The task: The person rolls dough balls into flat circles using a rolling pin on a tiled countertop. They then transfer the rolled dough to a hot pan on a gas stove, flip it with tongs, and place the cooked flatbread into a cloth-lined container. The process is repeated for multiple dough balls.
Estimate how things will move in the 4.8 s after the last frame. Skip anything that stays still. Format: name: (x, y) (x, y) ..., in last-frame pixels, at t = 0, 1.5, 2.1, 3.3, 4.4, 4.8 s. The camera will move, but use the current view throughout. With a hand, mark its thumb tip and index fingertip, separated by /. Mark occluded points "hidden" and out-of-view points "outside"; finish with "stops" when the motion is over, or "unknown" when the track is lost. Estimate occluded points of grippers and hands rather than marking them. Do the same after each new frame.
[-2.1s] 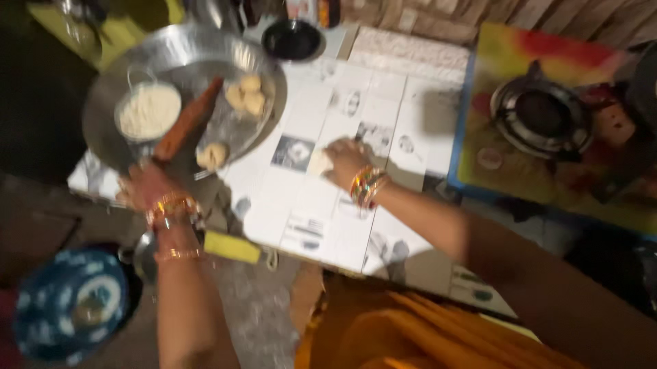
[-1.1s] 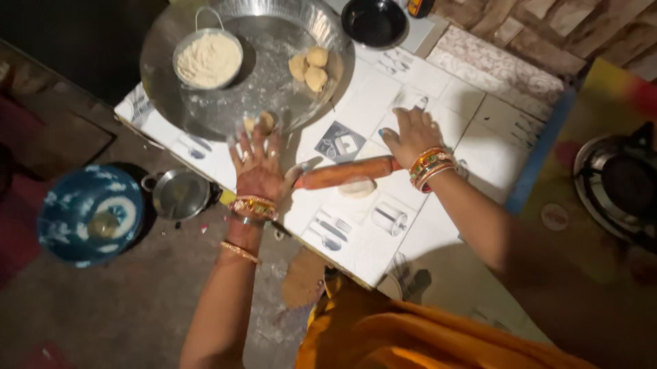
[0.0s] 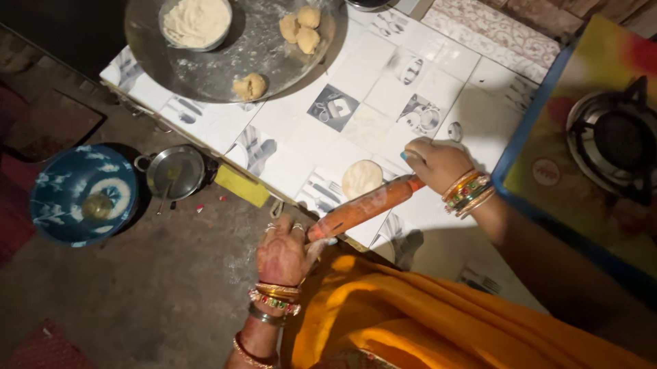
wooden rolling pin: (365, 207) (351, 150) (362, 220) (342, 162) (348, 176) (370, 221)
raw dough disc: (362, 179) (362, 179) (348, 176) (347, 176) (347, 176) (344, 185)
left hand: (321, 246)/(300, 237) (293, 130)/(259, 96) (311, 231)/(291, 245) (273, 166)/(266, 161) (276, 187)/(267, 177) (312, 238)/(302, 254)
right hand: (409, 156)/(409, 151) (395, 101)/(404, 77) (348, 165)/(352, 149) (386, 117)/(391, 98) (388, 127)/(397, 102) (344, 171)/(343, 149)

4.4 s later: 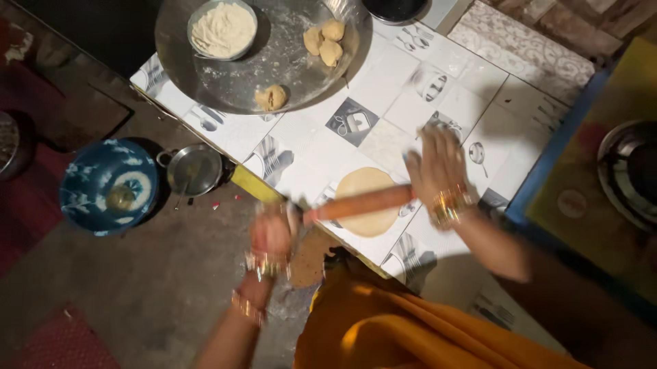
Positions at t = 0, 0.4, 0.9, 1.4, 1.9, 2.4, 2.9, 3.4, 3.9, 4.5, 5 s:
wooden rolling pin: (365, 203) (385, 249) (393, 234) (409, 216) (408, 213) (408, 217) (379, 177) (377, 183) (382, 196) (388, 191) (387, 202)
raw dough disc: (366, 202) (361, 209) (371, 146) (370, 137) (375, 133) (376, 177) (382, 178) stops
left hand: (293, 207)/(284, 196) (325, 262)/(315, 276) (327, 246)/(323, 245) (341, 226)/(332, 240) (338, 225)/(334, 238) (340, 223)/(331, 238) (317, 180)/(309, 157) (312, 190)/(304, 178) (312, 209)/(306, 190) (324, 198)/(315, 184) (339, 221)/(317, 196)
right hand: (411, 155)/(422, 129) (362, 195)/(362, 173) (404, 154)/(394, 142) (377, 125)/(383, 114) (386, 108)/(387, 97) (382, 168)/(377, 138) (424, 130)/(437, 126) (415, 135)/(436, 105) (424, 157)/(440, 132) (428, 143)/(446, 123) (431, 170)/(438, 136)

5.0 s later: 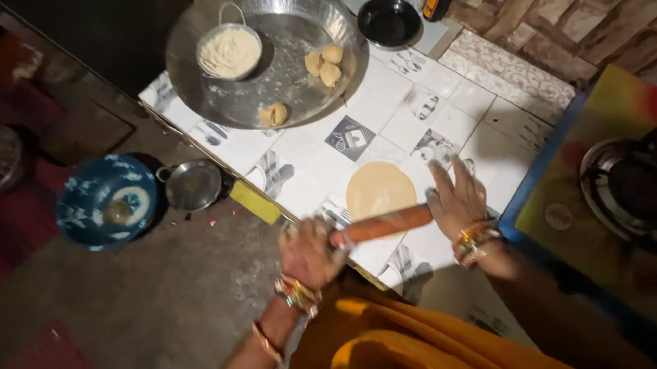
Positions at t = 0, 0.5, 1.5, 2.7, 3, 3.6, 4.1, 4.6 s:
wooden rolling pin: (388, 223) (406, 255) (373, 188) (394, 230) (401, 249) (410, 261) stops
raw dough disc: (381, 198) (375, 209) (381, 209) (381, 209) (381, 209) (376, 222) (386, 216) (367, 222)
left hand: (343, 241)/(322, 217) (361, 289)/(343, 277) (318, 159)/(300, 131) (354, 235)/(333, 205) (359, 284)/(340, 267) (362, 294)/(355, 267) stops
right hand: (429, 194)/(435, 162) (370, 188)/(369, 173) (413, 138)/(423, 125) (444, 208)/(446, 195) (404, 185)/(407, 169) (376, 203)/(375, 195) (407, 193)/(404, 188) (388, 199)/(381, 186)

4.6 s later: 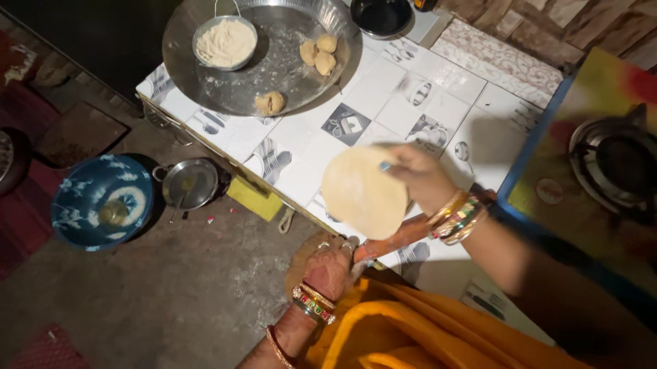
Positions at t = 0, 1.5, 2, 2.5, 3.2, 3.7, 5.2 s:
wooden rolling pin: (409, 233) (369, 205) (369, 174) (381, 232) (384, 229) (366, 169) (358, 154)
raw dough disc: (364, 192) (372, 173) (372, 173) (369, 175) (374, 185) stops
left hand: (363, 264)/(354, 239) (312, 219)/(299, 188) (317, 165)/(306, 126) (327, 267)/(316, 249) (329, 258)/(319, 240) (320, 154)/(315, 123) (311, 195)/(299, 198)
right hand: (385, 170)/(377, 158) (426, 183)/(423, 166) (405, 134)/(419, 115) (370, 151)/(370, 130) (431, 190)/(428, 180) (414, 113)/(418, 95) (452, 187)/(467, 163)

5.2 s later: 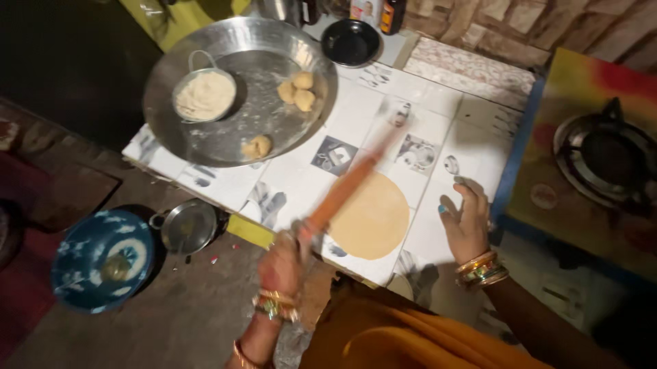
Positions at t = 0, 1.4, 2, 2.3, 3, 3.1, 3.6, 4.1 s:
wooden rolling pin: (345, 188) (255, 122) stops
raw dough disc: (368, 215) (341, 221) (458, 247) (486, 258) (647, 286) (643, 288) outside outside
left hand: (304, 240)/(292, 245) (338, 206)/(342, 206) (506, 244)/(504, 229) (554, 257)/(562, 243) outside outside outside outside
right hand: (443, 211)/(453, 187) (465, 252)/(459, 242) outside outside outside outside outside outside

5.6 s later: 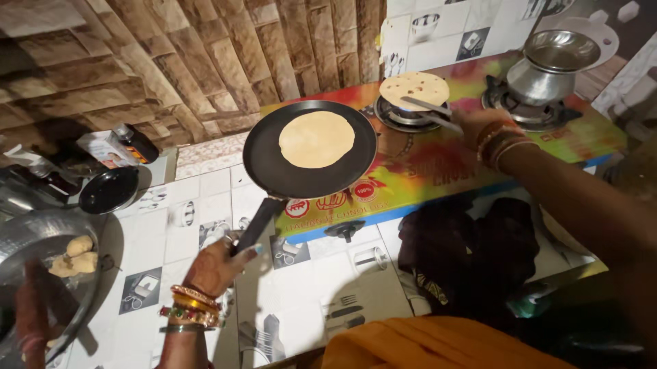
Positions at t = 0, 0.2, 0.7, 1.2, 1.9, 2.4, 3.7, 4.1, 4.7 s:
brown-spotted flatbread: (414, 90) (415, 91) (415, 91) (415, 91) (409, 90) (415, 92) (417, 92) (414, 87) (394, 93)
long metal tongs: (452, 121) (455, 129) (501, 124) (515, 106) (494, 113) (514, 121) (455, 147) (440, 138) (467, 125)
left hand: (255, 251)/(242, 246) (250, 242)/(234, 229) (246, 242)/(237, 220) (248, 242)/(238, 220) (250, 256)/(236, 231) stops
right hand: (458, 131)/(458, 119) (456, 148)/(461, 127) (489, 139)/(504, 123) (514, 122)/(527, 99) (478, 123)/(489, 106) (486, 122)/(497, 114) (445, 125)/(436, 145) (427, 128)/(425, 136) (449, 135)/(452, 118)

